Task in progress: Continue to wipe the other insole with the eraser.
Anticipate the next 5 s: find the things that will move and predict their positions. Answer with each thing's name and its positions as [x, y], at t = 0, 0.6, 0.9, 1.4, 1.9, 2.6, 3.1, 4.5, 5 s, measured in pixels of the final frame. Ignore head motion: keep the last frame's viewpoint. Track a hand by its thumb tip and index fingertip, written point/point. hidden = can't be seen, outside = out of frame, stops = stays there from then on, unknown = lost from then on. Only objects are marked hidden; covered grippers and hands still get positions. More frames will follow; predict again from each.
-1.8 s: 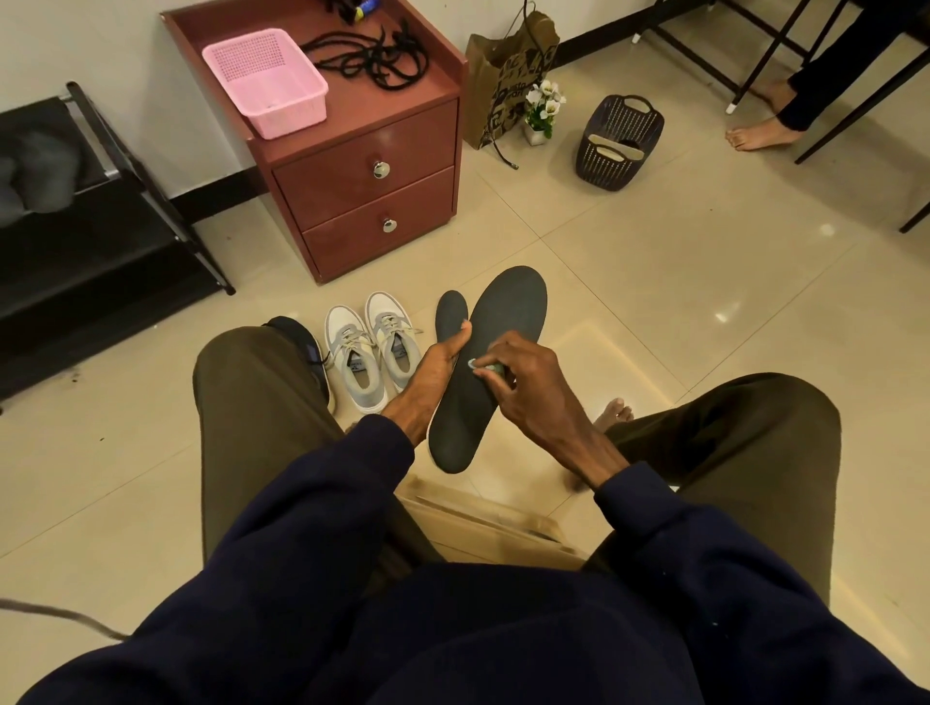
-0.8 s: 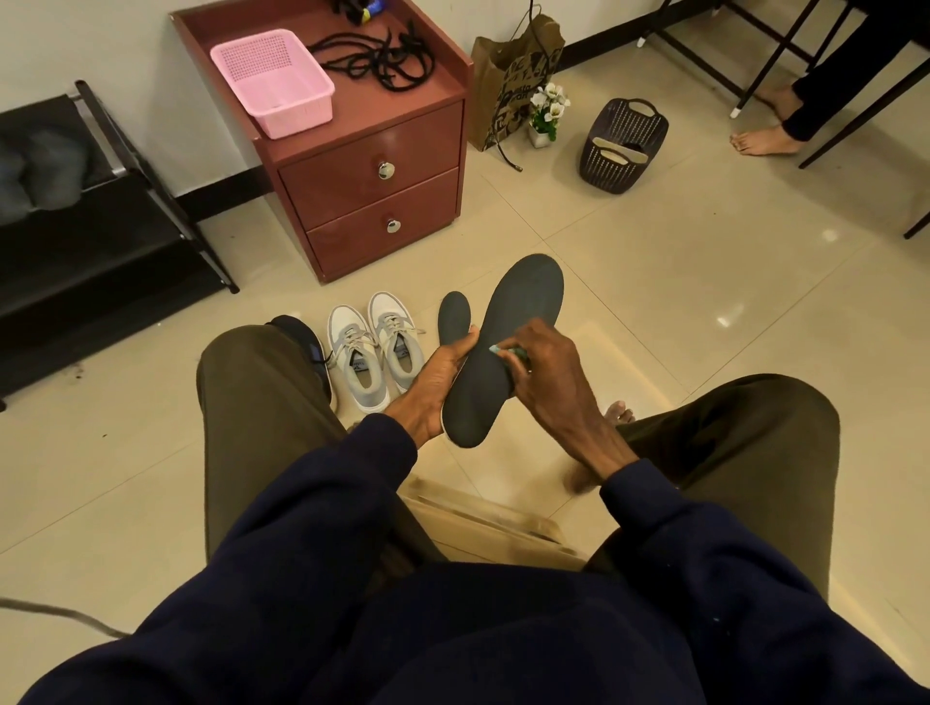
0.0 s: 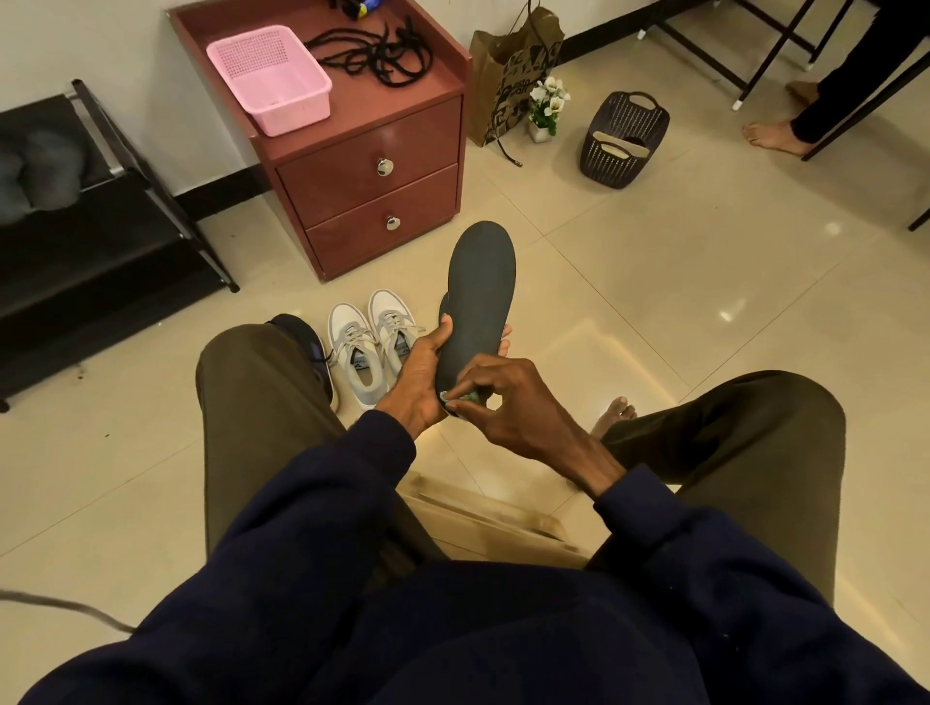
dark insole with white underside: [475, 315] [494, 330] [505, 340] [515, 353] [483, 348] [449, 331] [452, 329] [490, 371] [493, 390]
small teal eraser: [452, 397] [498, 356] [504, 359] [541, 331] [474, 389] [455, 408] [491, 376] [503, 362] [506, 361]
left hand: [456, 320]/[493, 335] [470, 330]/[497, 342] [485, 339]/[509, 353] [497, 342]/[528, 364] [464, 324]/[505, 341] [424, 310]/[474, 318] [423, 312]/[474, 316] [469, 326]/[507, 339] [485, 334]/[524, 349]
right hand: [449, 406]/[448, 398] [496, 356]/[498, 354] [499, 366]/[499, 360] [539, 331]/[539, 328] [463, 397]/[462, 392] [452, 412]/[453, 406] [480, 388]/[484, 382] [498, 368]/[499, 365] [502, 363]/[502, 360]

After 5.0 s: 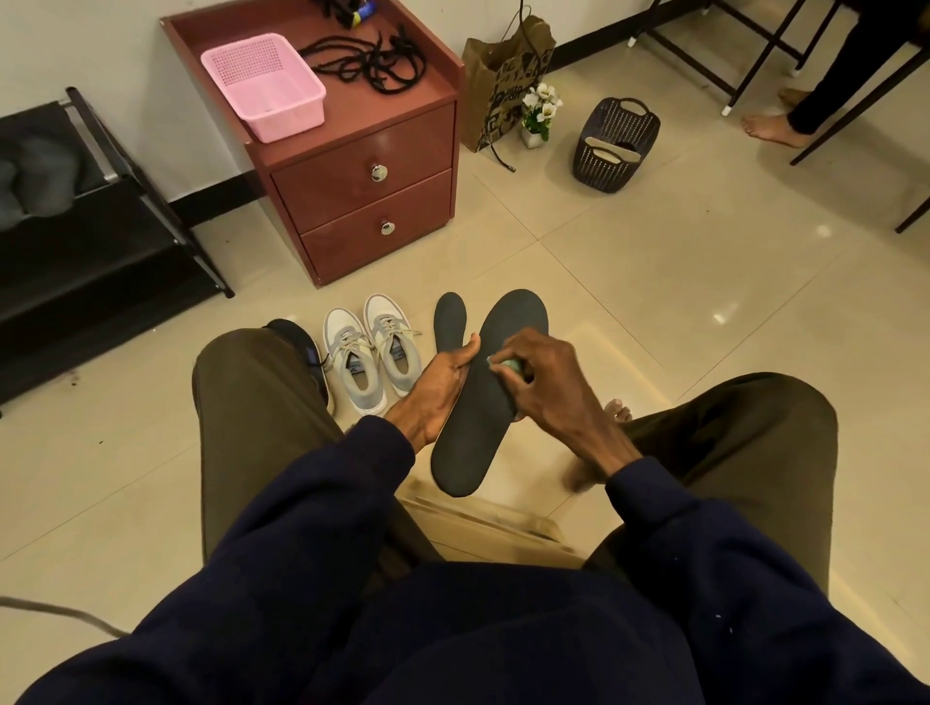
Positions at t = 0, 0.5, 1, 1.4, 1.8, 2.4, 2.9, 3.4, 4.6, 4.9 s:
dark insole with white underside: [488, 392] [498, 408] [498, 409] [489, 397] [477, 373] [465, 355] [452, 344] [474, 350] [494, 362] [519, 395]
small teal eraser: [501, 363] [534, 329] [547, 325] [522, 341] [473, 388] [481, 378] [458, 408] [483, 386] [538, 329] [597, 309]
left hand: [481, 337]/[519, 352] [505, 354]/[548, 379] [502, 354]/[545, 378] [487, 341]/[528, 366] [466, 332]/[500, 344] [437, 315]/[485, 327] [423, 307]/[472, 319] [464, 337]/[495, 344] [496, 350]/[498, 347] [531, 378]/[529, 353]
right hand: [498, 366]/[497, 362] [538, 329]/[535, 328] [542, 326]/[539, 325] [517, 344]/[517, 342] [470, 396]/[468, 389] [474, 383]/[479, 378] [457, 422]/[457, 417] [473, 390]/[477, 386] [533, 328]/[534, 324] [597, 309]/[593, 304]

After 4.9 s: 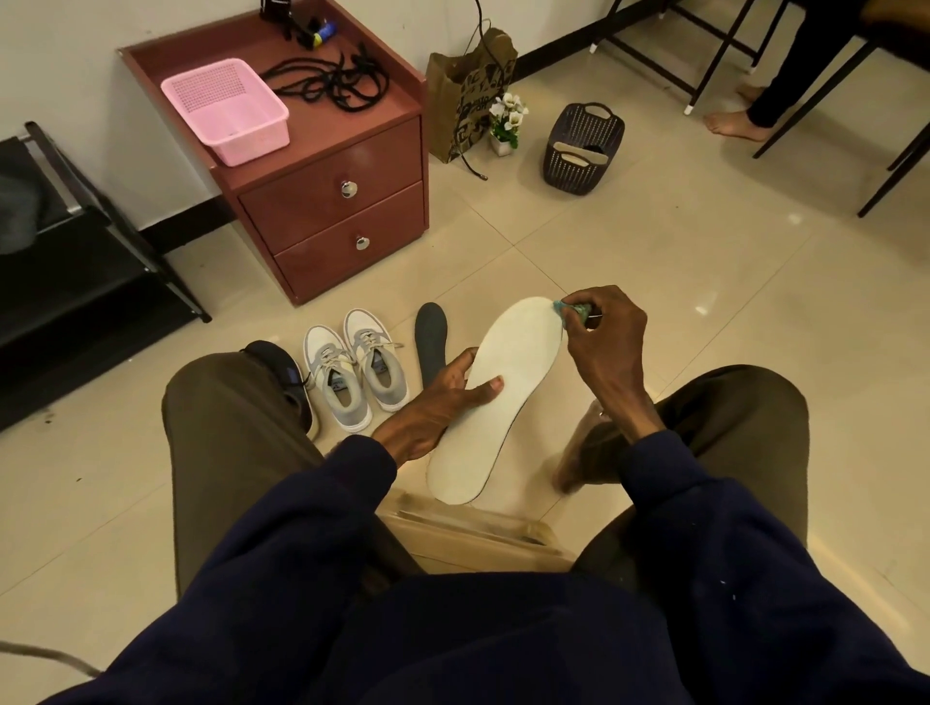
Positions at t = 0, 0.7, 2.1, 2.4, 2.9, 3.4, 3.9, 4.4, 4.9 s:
dark insole with white underside: [497, 400] [494, 405] [478, 345] [470, 335] [458, 321] [455, 322] [465, 329] [484, 339] [468, 354]
small teal eraser: [568, 310] [557, 315] [474, 357] [436, 394] [458, 370] [453, 388] [434, 412] [450, 397] [462, 390]
left hand: [506, 382]/[505, 357] [488, 351]/[533, 395] [453, 346]/[476, 359] [450, 335]/[481, 339] [430, 325]/[473, 330] [430, 327]/[467, 332] [441, 332]/[470, 341] [458, 341]/[484, 347] [447, 327]/[487, 345]
right hand: [568, 310]/[564, 306] [555, 313]/[548, 309] [475, 359]/[470, 352] [445, 384]/[436, 379] [457, 372]/[452, 366] [449, 396]/[445, 391] [433, 410]/[426, 404] [457, 385]/[452, 381] [462, 392]/[454, 389]

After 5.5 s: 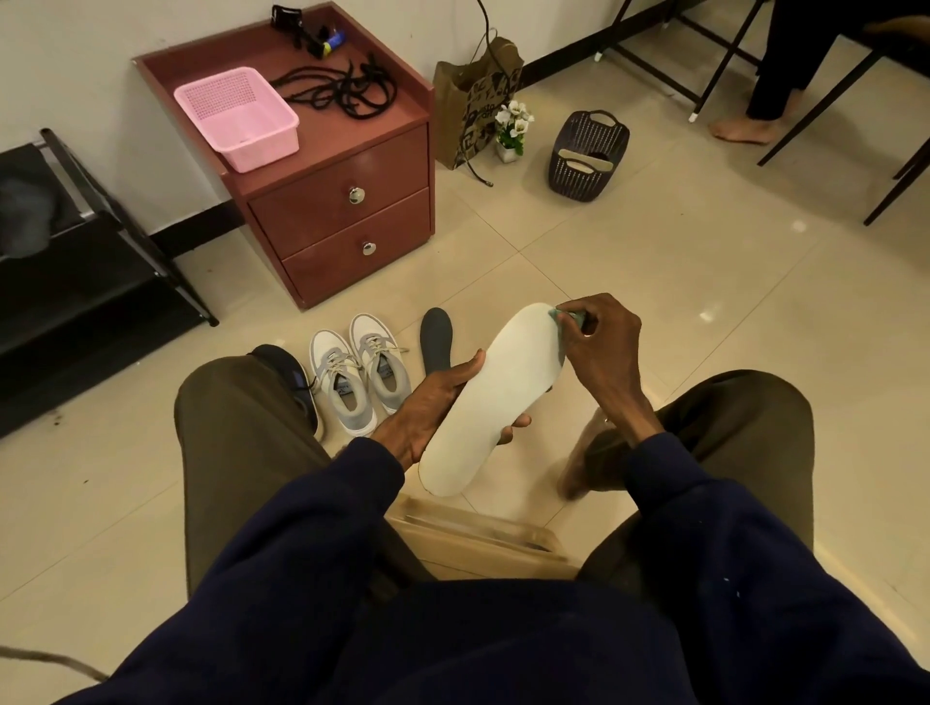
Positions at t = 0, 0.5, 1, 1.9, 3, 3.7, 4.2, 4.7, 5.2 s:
dark insole with white underside: [494, 397] [497, 406] [497, 397] [468, 358] [500, 394] [467, 379] [493, 405] [450, 371] [415, 353]
small teal eraser: [562, 317] [567, 317] [577, 316] [436, 405] [572, 309] [474, 353] [565, 311] [464, 365] [403, 421]
left hand: [491, 355]/[524, 380] [500, 364]/[526, 392] [493, 357]/[524, 382] [451, 335]/[486, 347] [489, 361]/[519, 375] [473, 342]/[499, 362] [501, 387]/[517, 362] [446, 351]/[449, 326] [395, 311]/[432, 330]
right hand: [563, 313]/[556, 310] [559, 318]/[552, 315] [573, 314]/[568, 310] [440, 406]/[431, 398] [572, 309]/[567, 305] [485, 350]/[479, 344] [562, 307]/[560, 306] [469, 366]/[459, 361] [418, 422]/[406, 411]

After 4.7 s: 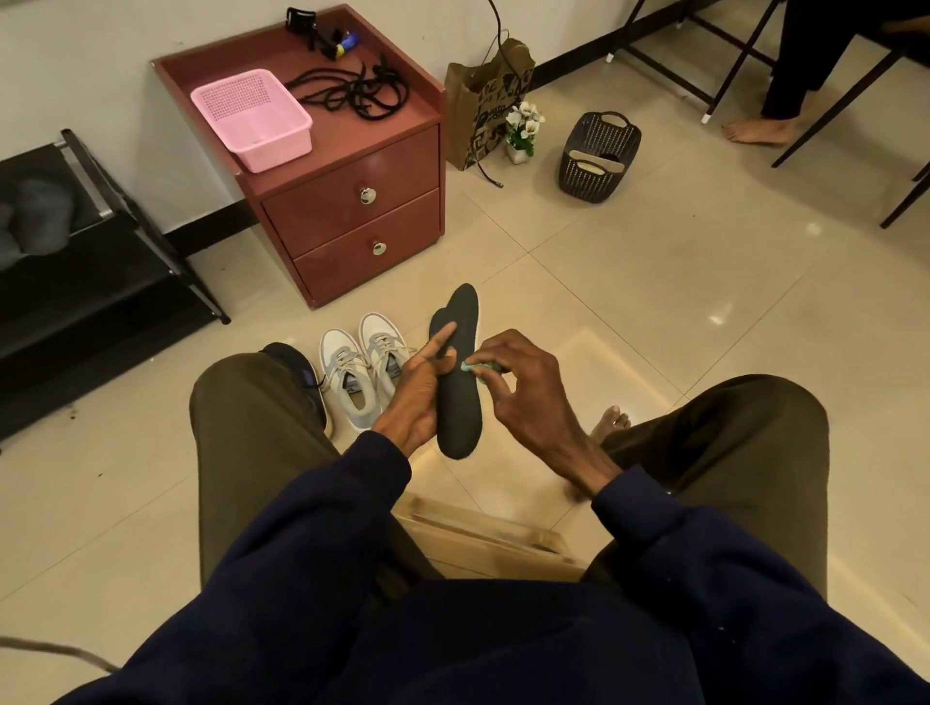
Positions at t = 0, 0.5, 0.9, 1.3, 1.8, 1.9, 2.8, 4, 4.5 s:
dark insole with white underside: [459, 372] [425, 353] [426, 333] [473, 355] [497, 399] [488, 399] [479, 381] [502, 396] [462, 368]
small teal eraser: [474, 366] [413, 421] [450, 416] [503, 346] [567, 316] [535, 338] [495, 363] [539, 333] [472, 401]
left hand: [456, 352]/[458, 327] [405, 311]/[441, 331] [401, 309]/[452, 316] [470, 332]/[503, 345] [495, 361]/[527, 386] [483, 348]/[520, 379] [465, 342]/[504, 362] [487, 358]/[520, 378] [460, 336]/[477, 351]
right hand: [479, 367]/[469, 362] [427, 422]/[416, 411] [449, 415]/[442, 408] [509, 348]/[503, 341] [561, 320]/[552, 316] [533, 336]/[527, 335] [485, 371]/[479, 364] [541, 334]/[536, 331] [463, 408]/[458, 403]

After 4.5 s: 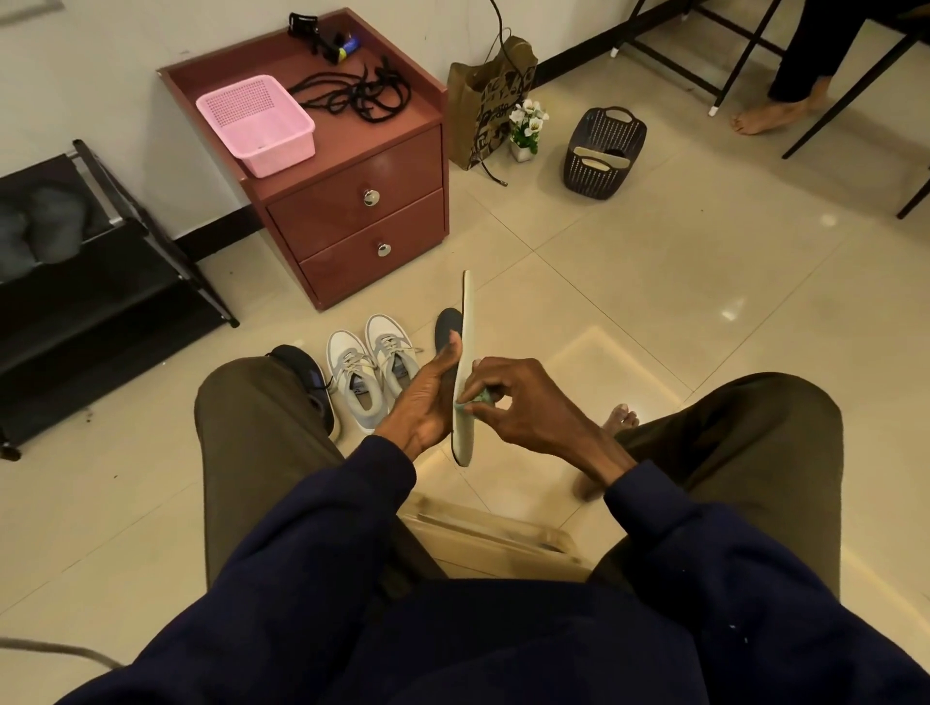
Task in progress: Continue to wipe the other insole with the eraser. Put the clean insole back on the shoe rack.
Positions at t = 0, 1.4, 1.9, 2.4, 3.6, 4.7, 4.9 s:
dark insole with white underside: [465, 368] [478, 361] [506, 393] [466, 340] [493, 361] [490, 348] [491, 349]
small teal eraser: [474, 400] [475, 398] [551, 325] [479, 364] [525, 377] hidden hidden
left hand: [462, 336]/[480, 350] [466, 344]/[501, 355] [496, 361]/[531, 379] [445, 326]/[482, 332] [493, 371]/[479, 357] [451, 376]/[433, 353] [451, 382]/[428, 357]
right hand: [465, 407]/[460, 403] [471, 405]/[464, 397] [539, 333]/[535, 327] [482, 374]/[478, 366] [524, 373]/[524, 371] [487, 378]/[509, 378] [492, 376]/[506, 380]

